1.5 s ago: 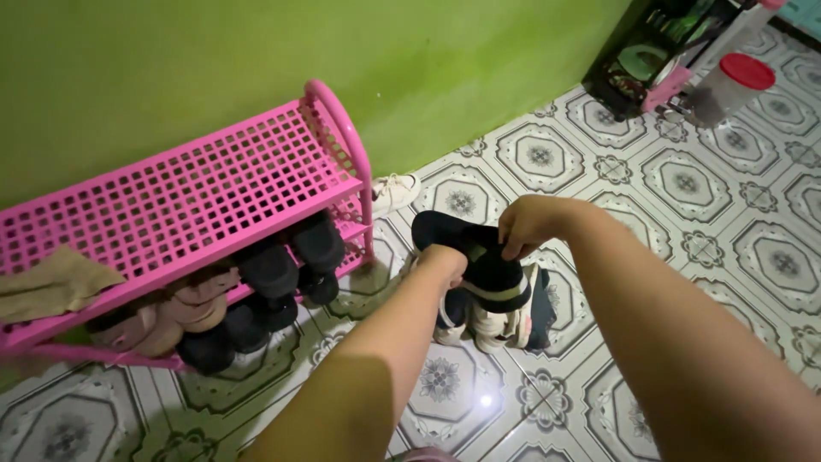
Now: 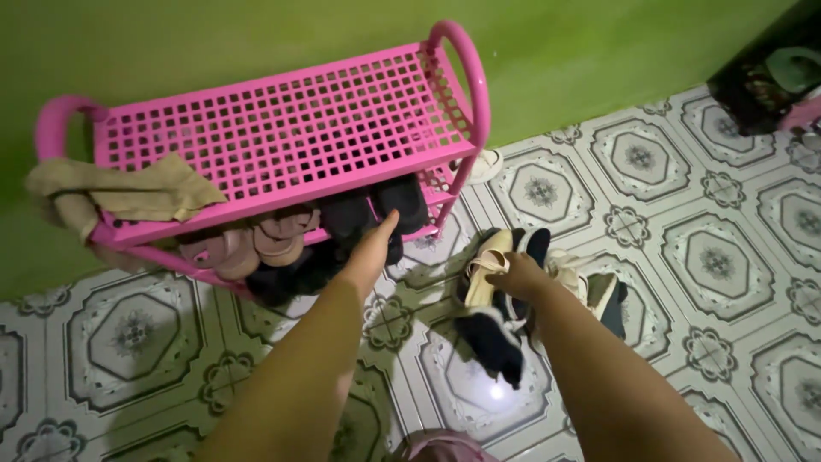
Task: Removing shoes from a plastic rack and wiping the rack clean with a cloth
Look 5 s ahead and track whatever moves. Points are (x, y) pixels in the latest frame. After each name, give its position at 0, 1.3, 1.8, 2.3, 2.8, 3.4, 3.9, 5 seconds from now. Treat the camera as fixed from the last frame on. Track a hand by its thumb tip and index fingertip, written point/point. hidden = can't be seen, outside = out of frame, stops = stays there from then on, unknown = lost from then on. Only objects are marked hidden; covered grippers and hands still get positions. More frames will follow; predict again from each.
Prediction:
cream strapped shoe: (486, 269) (484, 250) stops
black slide sandal: (400, 203) (399, 194) (403, 197) (436, 219) (497, 267) (519, 271) stops
black slide sandal: (348, 216) (348, 216) (348, 216) (348, 216) (348, 216) (348, 216) (347, 207) (401, 224)
left hand: (392, 214)/(395, 220) (359, 224)/(340, 220) (381, 239)/(344, 225) (407, 254)/(363, 236) (409, 259)/(365, 240) (370, 247)/(331, 235) (334, 225)/(302, 220) (382, 250)/(367, 236)
right hand: (487, 279)/(502, 261) (389, 227)/(410, 175) (403, 237)/(436, 174) (458, 279)/(492, 233) (534, 288)/(545, 255) (391, 257)/(417, 206) (337, 233)/(372, 182) (433, 271)/(453, 233)

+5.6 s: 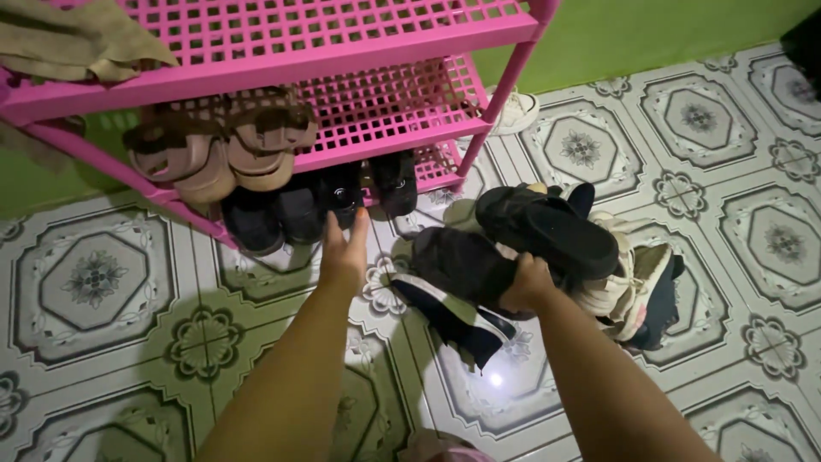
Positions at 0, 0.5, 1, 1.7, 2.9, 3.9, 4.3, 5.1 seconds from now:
black slide sandal: (468, 268) (414, 272) stops
dusty pink strap sandal: (266, 144) (266, 144) (238, 149) (313, 177) hidden (456, 290) stops
dusty pink strap sandal: (183, 157) (183, 157) (183, 157) (183, 157) (183, 157) (188, 153) (304, 185) (488, 257)
left hand: (365, 214)/(330, 211) (302, 190)/(248, 183) (230, 197)/(191, 183) (255, 202)/(184, 187) (257, 212)/(192, 189) (175, 193)/(183, 188) (229, 206)/(230, 210) (270, 223)/(281, 218)
right hand: (506, 304)/(522, 262) (397, 249)/(418, 179) (258, 227)/(265, 139) (362, 232)/(375, 178) (355, 224)/(381, 173) (242, 169)/(258, 180) (391, 186)/(386, 198) (547, 259)/(559, 265)

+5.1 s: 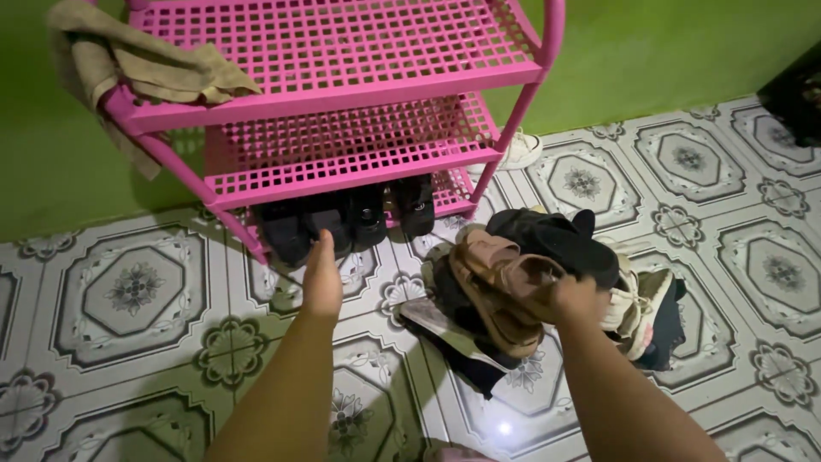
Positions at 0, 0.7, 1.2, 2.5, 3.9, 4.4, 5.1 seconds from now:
glossy black shoe: (413, 205) (413, 205) (414, 194) (358, 320) (347, 342) stops
glossy black shoe: (367, 216) (367, 216) (367, 216) (367, 216) (376, 224) (390, 225) (394, 258)
left hand: (325, 235)/(328, 235) (306, 215)/(308, 217) (320, 198)/(312, 200) (308, 237)/(302, 239) (318, 230)/(310, 231) (318, 232)/(308, 233) (299, 242)/(287, 242)
right hand: (570, 276)/(581, 283) (396, 236)/(409, 185) (415, 239)/(419, 190) (370, 278)/(375, 245) (394, 276)/(392, 260) (407, 242)/(410, 229) (389, 296)/(394, 226)

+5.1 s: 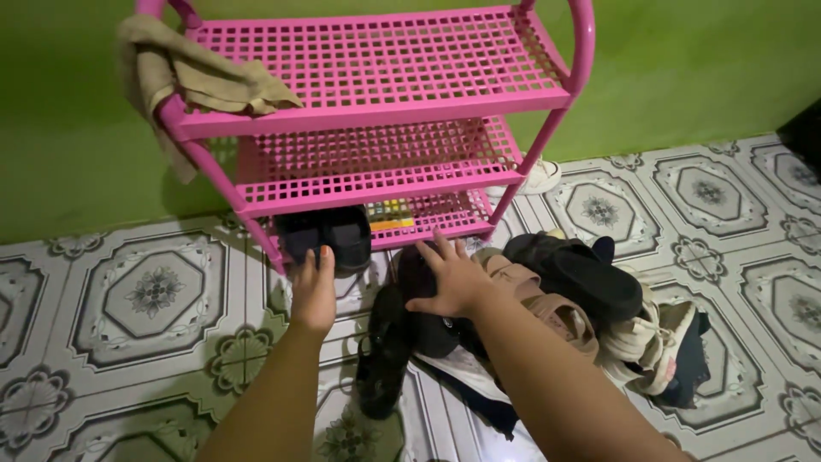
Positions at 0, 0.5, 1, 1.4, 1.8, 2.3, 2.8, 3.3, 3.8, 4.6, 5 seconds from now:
black loafer: (348, 237) (348, 237) (348, 237) (356, 244) (353, 258) (339, 361) stops
black loafer: (300, 239) (300, 239) (300, 239) (300, 239) (300, 239) (300, 239) (300, 239) (300, 239) (316, 259) (311, 300) (294, 339)
left hand: (326, 251)/(311, 249) (323, 253)/(302, 252) (315, 250)/(305, 245) (300, 251)/(305, 258) (292, 260)/(294, 263) (286, 275)/(286, 257) (279, 261)/(280, 252) (280, 250)/(290, 255) (275, 251)/(286, 260) (262, 251)/(275, 265) (220, 228)/(235, 226)
right hand: (412, 310)/(420, 240) (374, 314)/(367, 240) (360, 301)/(357, 236) (367, 291)/(364, 273) (362, 324)/(363, 316) (328, 359)/(340, 278) (331, 347)/(327, 252) (318, 327)/(305, 249) (334, 307)/(334, 307) (320, 349)/(316, 342) (313, 298)/(354, 215)

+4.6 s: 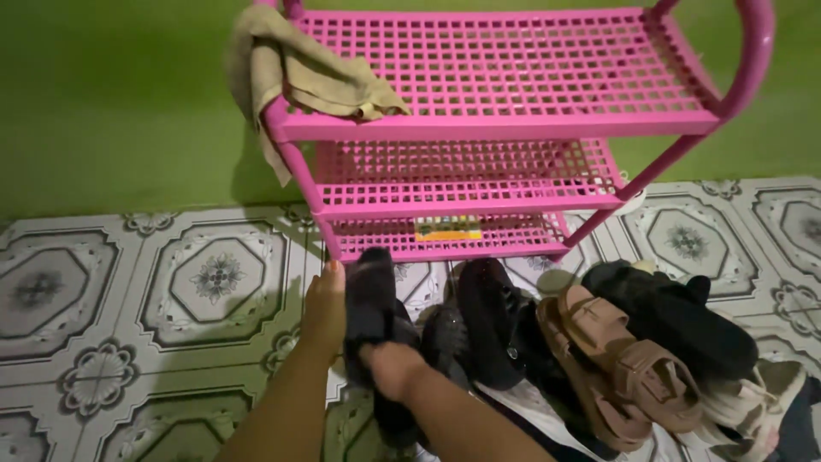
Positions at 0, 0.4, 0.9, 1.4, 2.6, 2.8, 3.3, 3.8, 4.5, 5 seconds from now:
black loafer: (369, 312) (353, 345) stops
beige cloth: (308, 77) (308, 77) (308, 77) (308, 77) (312, 84) (314, 21) outside (397, 20) (389, 55) (344, 2)
left hand: (335, 266)/(343, 278) (305, 245)/(314, 240) (319, 197)/(312, 185) (341, 112)/(328, 115) (281, 83)/(273, 84) (293, 2)/outside outside outside (297, 46)/(279, 33) (294, 44)/(282, 36)
right hand: (378, 363)/(374, 356) (391, 322)/(431, 239) (496, 309)/(540, 193) (592, 155)/(628, 105) (328, 111)/(330, 63) (336, 34)/(334, 30) outside (385, 42)/(391, 35) (388, 21)/(387, 8) (352, 9)/(356, 13)

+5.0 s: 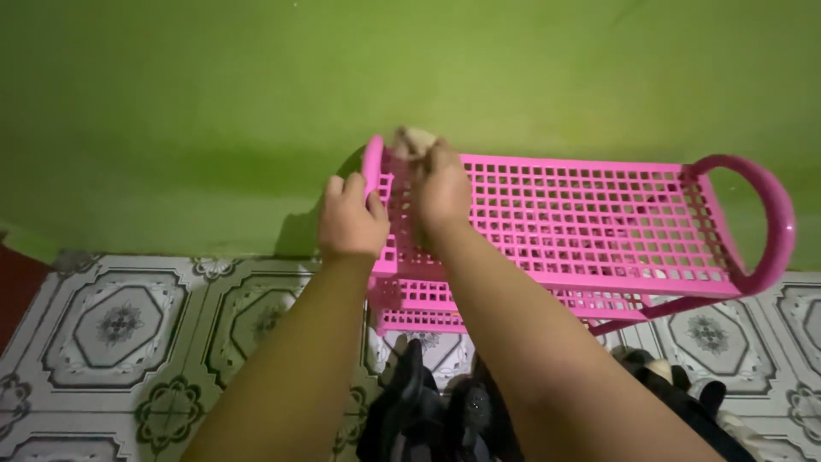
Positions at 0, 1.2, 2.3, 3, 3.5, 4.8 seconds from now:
beige cloth: (416, 160) (424, 198) (401, 211) (387, 223) hidden (399, 173)
left hand: (373, 195)/(364, 188) (364, 204)/(357, 184) (366, 209)/(352, 188) (363, 208)/(355, 189) (362, 211)/(350, 192) (354, 205)/(334, 199)
right hand: (422, 163)/(423, 161) (368, 181)/(364, 171) (388, 188)/(389, 172) (361, 196)/(363, 171) (364, 273)/(355, 255) (389, 178)/(386, 166)

